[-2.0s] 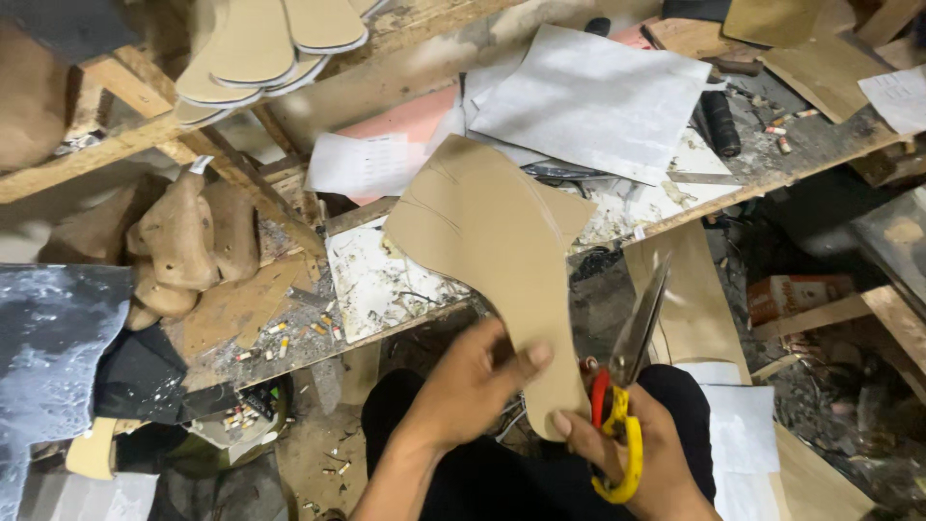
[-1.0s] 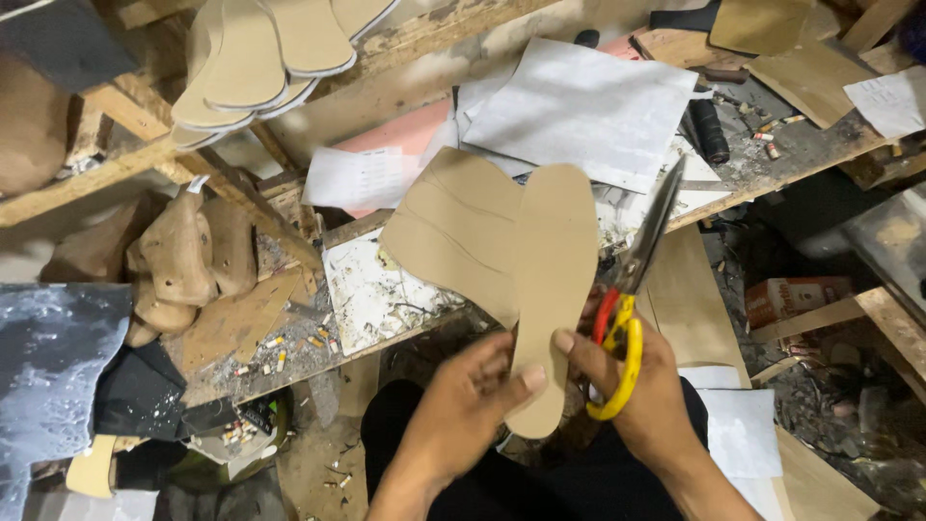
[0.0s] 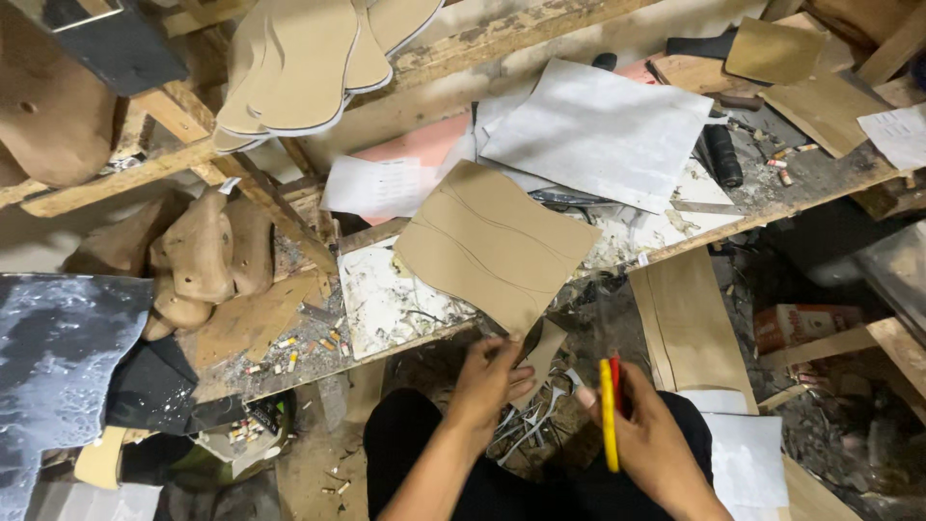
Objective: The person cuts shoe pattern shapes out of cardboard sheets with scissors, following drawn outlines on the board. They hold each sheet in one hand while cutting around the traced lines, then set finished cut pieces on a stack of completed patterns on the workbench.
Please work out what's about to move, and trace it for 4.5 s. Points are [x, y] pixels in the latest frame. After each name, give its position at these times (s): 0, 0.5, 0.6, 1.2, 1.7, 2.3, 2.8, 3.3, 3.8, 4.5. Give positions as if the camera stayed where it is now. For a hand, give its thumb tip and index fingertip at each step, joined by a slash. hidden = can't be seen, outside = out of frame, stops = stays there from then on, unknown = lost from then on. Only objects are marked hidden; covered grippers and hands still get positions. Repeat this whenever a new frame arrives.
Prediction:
scissors with yellow and red handles: [608, 369] [653, 329] [678, 327] [751, 274] [648, 384] [616, 401] [585, 449] [586, 442] [590, 447] [592, 437]
tan cardboard sheet with traced outlines: [496, 246] [505, 265] [522, 275] [569, 372] [451, 247] [498, 241] [489, 234] [469, 234] [459, 234] [473, 252]
left hand: [516, 328]/[511, 334] [555, 376]/[548, 356] [569, 406]/[562, 369] [477, 362]/[490, 339] [471, 327]/[465, 298] [467, 292]/[454, 258] [510, 333]/[485, 288] [517, 348]/[494, 310] [518, 352]/[492, 305] [530, 363]/[506, 321]
right hand: [583, 393]/[596, 377] [624, 350]/[602, 333] [617, 351]/[609, 327] [699, 330]/[707, 302] [636, 422]/[651, 375] [619, 438]/[607, 430] [600, 437]/[564, 458] [558, 471]/[560, 447] [577, 477]/[570, 451] [563, 456]/[548, 403]

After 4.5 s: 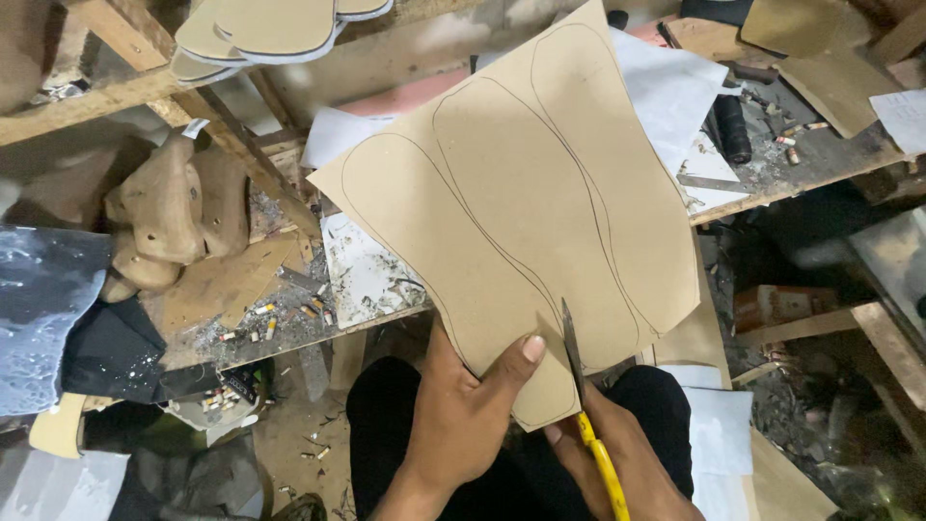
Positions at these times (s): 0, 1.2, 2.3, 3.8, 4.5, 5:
scissors with yellow and red handles: [583, 412] [579, 416] [586, 419] [580, 377] [572, 366] [597, 363]
tan cardboard sheet with traced outlines: [514, 217] [515, 251] [567, 293] [574, 314] [575, 330] [597, 330]
left hand: [532, 340]/[505, 295] [494, 314]/[476, 268] [521, 328]/[521, 319] [523, 294]/[524, 280] [510, 276]/[519, 270] [554, 286]/[559, 287]
right hand: [553, 431]/[539, 379] [570, 454]/[561, 440] [560, 445]/[549, 387] [553, 410]/[537, 375] [546, 409]/[537, 359] [571, 396]/[561, 354]

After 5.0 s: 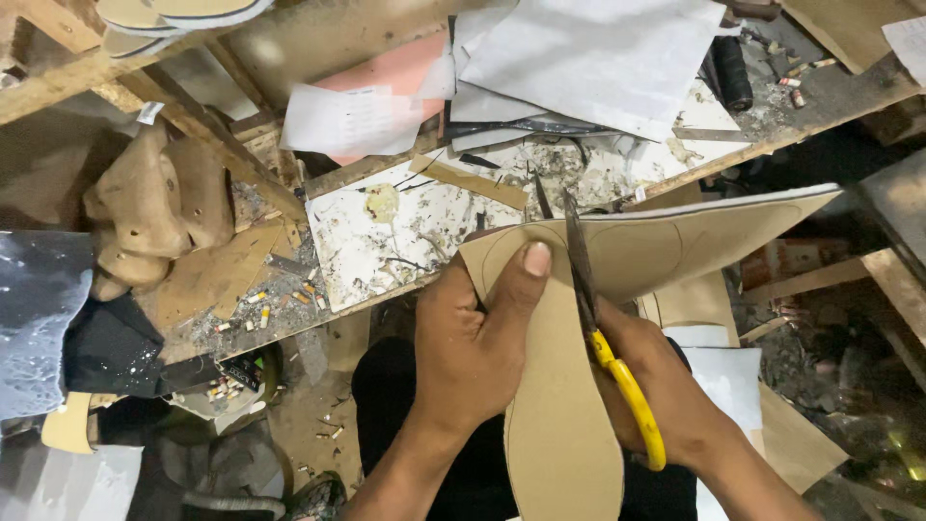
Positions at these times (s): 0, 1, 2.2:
scissors with yellow and red handles: [593, 330] [641, 359] [630, 360]
tan cardboard sheet with traced outlines: [586, 297] [549, 335] [388, 293]
left hand: [538, 254]/[546, 255] [559, 287]/[565, 298] [538, 306]/[530, 236]
right hand: [568, 365]/[556, 323] [617, 395]/[610, 368] [601, 389]/[603, 377]

